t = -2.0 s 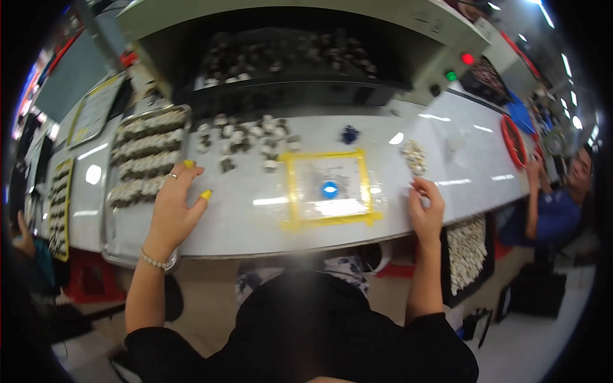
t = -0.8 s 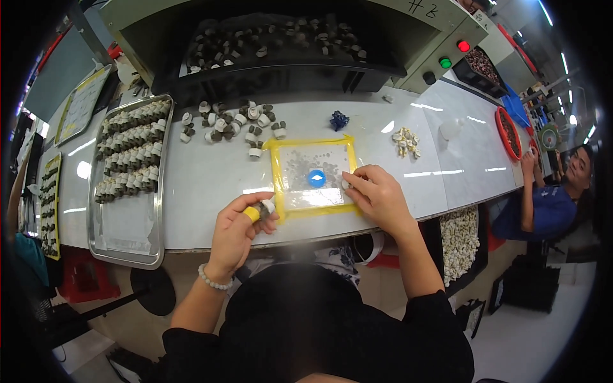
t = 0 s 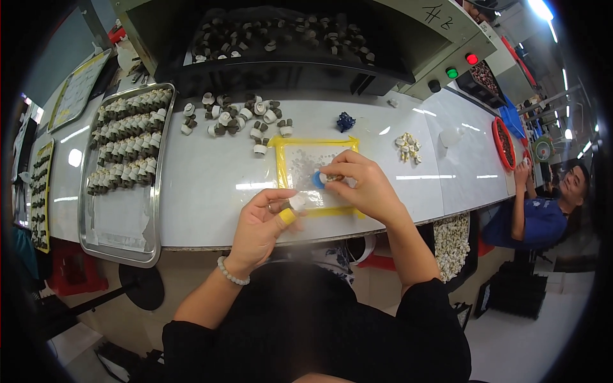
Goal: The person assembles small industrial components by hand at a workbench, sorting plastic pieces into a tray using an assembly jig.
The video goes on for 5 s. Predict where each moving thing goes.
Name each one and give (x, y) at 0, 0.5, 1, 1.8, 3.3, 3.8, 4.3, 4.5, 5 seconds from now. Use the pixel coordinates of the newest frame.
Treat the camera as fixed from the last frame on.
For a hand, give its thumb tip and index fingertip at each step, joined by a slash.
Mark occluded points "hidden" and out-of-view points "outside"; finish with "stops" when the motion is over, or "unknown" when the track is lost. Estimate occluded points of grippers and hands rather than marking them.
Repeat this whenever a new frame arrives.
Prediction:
white and olive figurine body: (292, 203) (301, 205) (302, 212) (288, 221) hidden hidden hidden hidden hidden
small white figurine head: (324, 177) (319, 201) (312, 208) (299, 217) hidden hidden hidden hidden hidden
white and olive figurine body: hidden hidden hidden hidden hidden (221, 168) (279, 206) (281, 206) (289, 200)
small white figurine head: hidden hidden hidden hidden (374, 169) (323, 175) (331, 179) (326, 189) (305, 196)
left hand: (290, 208)/(292, 189) (293, 212)/(294, 195) (295, 219)/(299, 205) (281, 228)/(279, 212) (207, 145)/(209, 123) (226, 179)/(233, 158) (263, 189)/(280, 190) (268, 191)/(280, 196) (282, 198)/(283, 189)
right hand: (331, 186)/(324, 171) (322, 211)/(316, 190) (319, 220)/(310, 201) (395, 159)/(399, 146) (377, 177)/(378, 165) (330, 182)/(327, 172) (334, 188)/(330, 172) (328, 198)/(325, 181) (308, 205)/(303, 187)

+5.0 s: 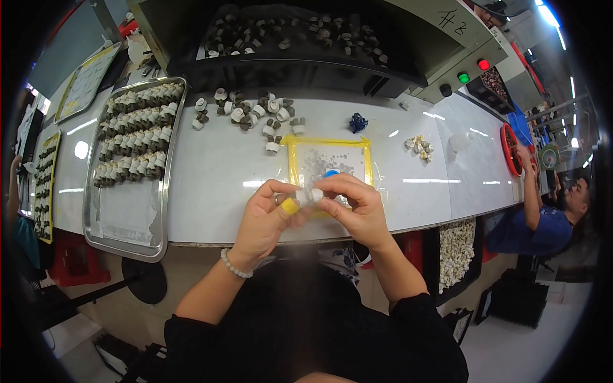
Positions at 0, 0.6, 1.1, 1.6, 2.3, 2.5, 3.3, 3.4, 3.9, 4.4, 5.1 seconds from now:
white and olive figurine body: (301, 198) (303, 201) (300, 211) (108, 161) (99, 155) hidden hidden hidden hidden hidden hidden
small white figurine head: (316, 195) (316, 200) (311, 213) (111, 149) hidden hidden hidden hidden hidden hidden hidden
white and olive figurine body: (199, 122) (199, 122) (199, 122) (199, 122) (199, 122) (199, 122) (274, 211) (287, 203) (309, 194) (311, 195) (317, 197)
small white figurine head: hidden hidden hidden hidden (381, 178) (381, 182) (361, 184) (359, 183) (348, 179) (336, 175) (330, 194)
left hand: (293, 197)/(294, 187) (296, 201)/(297, 192) (291, 211)/(293, 200) (111, 168)/(103, 156) (101, 152)/(100, 144) (164, 134)/(167, 116) (268, 207)/(271, 194) (277, 200)/(284, 187) (301, 201)/(305, 182) (303, 202)/(305, 185) (307, 204)/(309, 189)
right hand: (319, 204)/(315, 186) (319, 207)/(314, 190) (364, 187)/(363, 171) (423, 166)/(423, 158) (390, 183)/(385, 173) (388, 190)/(383, 177) (366, 190)/(365, 178) (364, 190)/(362, 178) (341, 184)/(338, 174) (340, 183)/(338, 172) (334, 199)/(330, 184)

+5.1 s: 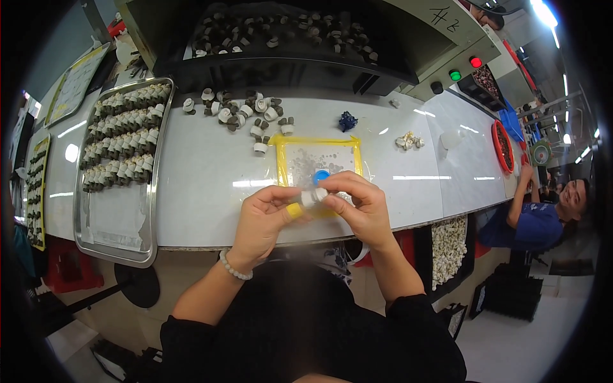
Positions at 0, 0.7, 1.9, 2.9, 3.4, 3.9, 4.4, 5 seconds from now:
white and olive figurine body: (306, 198) (227, 195) (206, 191) stops
small white figurine head: (320, 194) (233, 185) (215, 178) stops
white and olive figurine body: (261, 146) (261, 146) (282, 203) (302, 197) (301, 209) (227, 195) hidden hidden
small white figurine head: hidden hidden (323, 177) (317, 193) (310, 203) (232, 185) hidden hidden
small white figurine head: hidden hidden hidden hidden hidden (398, 142) (356, 177) (344, 178)
left hand: (296, 206)/(299, 190) (227, 208)/(223, 192) (283, 210)/(294, 187) (294, 204)/(296, 188) (293, 216)/(296, 203) (222, 203)/(220, 182) (255, 146)/(266, 136) (256, 171)/(270, 153)
right hand: (324, 200)/(320, 185) (397, 161)/(398, 150) (330, 182)/(327, 172) (321, 199)/(316, 182) (323, 207)/(316, 193) (402, 148)/(399, 136) (364, 185)/(361, 173) (348, 184)/(346, 173)

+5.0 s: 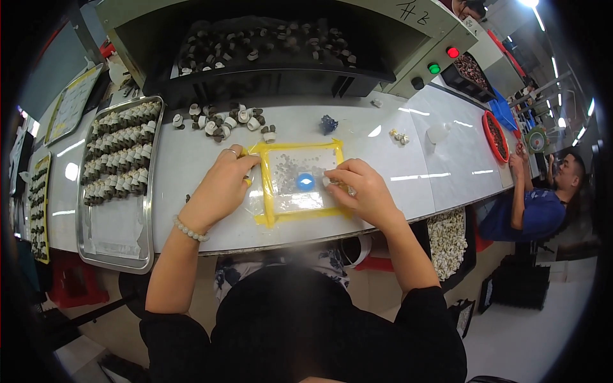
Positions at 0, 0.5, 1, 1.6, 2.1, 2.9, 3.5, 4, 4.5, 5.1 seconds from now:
white and olive figurine body: (196, 200) (196, 200) (196, 200) (196, 200) (196, 200) (200, 195) (205, 200) (217, 206) hidden hidden
small white figurine head: (203, 188) (203, 188) (203, 188) (203, 188) (203, 188) (207, 186) (211, 190) (223, 194) hidden hidden
white and olive figurine body: hidden hidden (213, 206) (213, 206) (213, 206) (213, 206) (216, 208) (229, 211) hidden hidden
small white figurine head: hidden hidden (221, 194) (221, 194) (221, 194) (221, 194) (223, 198) (235, 201) hidden hidden
white and olive figurine body: hidden (265, 188) (277, 203) (286, 201) (296, 225) (240, 217) (240, 217) (241, 217) (241, 217) (138, 212)
small white figurine head: (327, 180) (306, 182) (314, 184) (299, 197) (307, 220) (246, 207) (246, 207) (246, 207) (249, 206) (141, 201)
left hand: (243, 179)/(255, 161) (270, 191)/(275, 180) (276, 204)/(284, 193) (279, 208)/(277, 197) (286, 235)/(284, 221) (191, 216)/(191, 195) (214, 221)/(204, 196) (229, 228)/(216, 200) (243, 229)/(232, 207) (146, 220)/(129, 208)
right hand: (332, 186)/(329, 174) (315, 186)/(309, 177) (319, 190)/(312, 177) (305, 204)/(298, 188) (323, 214)/(318, 201) (354, 195)/(349, 185) (352, 195)/(348, 186) unknown

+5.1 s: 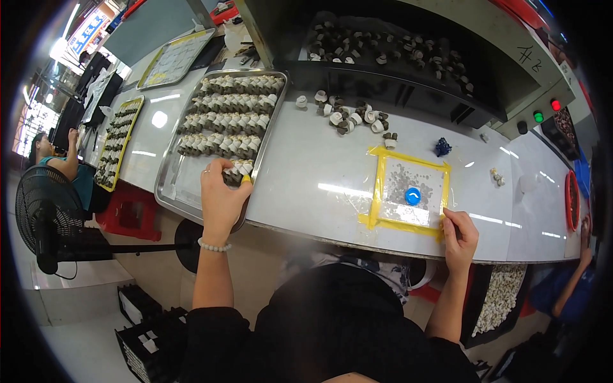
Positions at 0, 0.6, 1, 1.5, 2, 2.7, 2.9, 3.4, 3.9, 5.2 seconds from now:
left hand: (244, 184)/(229, 167) (237, 182)/(224, 165) outside outside (359, 301)/(388, 293) (328, 246)/(359, 203) (324, 254)/(352, 213) (327, 255)/(354, 211) (337, 242)/(360, 198) (397, 173)/(398, 142)
right hand: (447, 221)/(445, 211) (449, 213)/(446, 205) (453, 207)/(451, 199) (453, 204)/(452, 196) (449, 245)/(450, 238) (366, 284)/(367, 280) (364, 257)/(363, 253) (359, 248)/(358, 244) (451, 254)/(446, 250) (482, 165)/(487, 163)

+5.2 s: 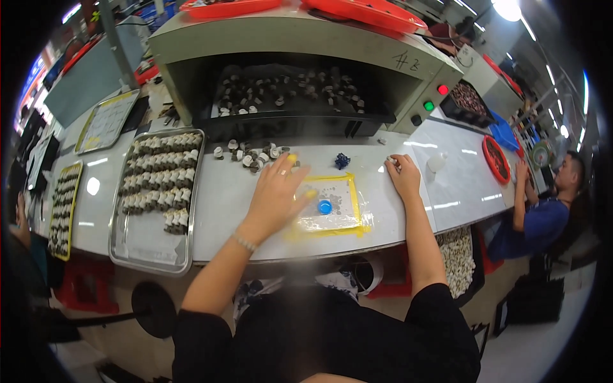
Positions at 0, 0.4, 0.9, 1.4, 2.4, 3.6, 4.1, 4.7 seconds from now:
bunch of white and olive figurine bodies: (272, 154) (261, 163) (259, 201) (248, 195) stops
white and olive figurine body: hidden hidden hidden (276, 207) (277, 228) (313, 225) stops
small white figurine head: hidden (384, 163) (370, 187) (370, 189) (355, 208) (330, 214) (325, 228) (325, 226)
small white figurine head: hidden (394, 169) (378, 192) (380, 191) (382, 189) (382, 189) (382, 189) (390, 193)
left hand: (306, 193)/(301, 168) (283, 182)/(279, 174) (271, 215)/(270, 196) (277, 221)/(276, 203) (278, 240)/(275, 222) (308, 232)/(307, 219) (308, 235)/(309, 224) (308, 242)/(307, 221)
right hand: (387, 163)/(391, 159) (383, 168)/(385, 163) (374, 194)/(373, 179) (372, 193)/(371, 185) (360, 213)/(357, 202) (335, 222)/(328, 206) (329, 233)/(321, 219) (394, 199)/(391, 186)

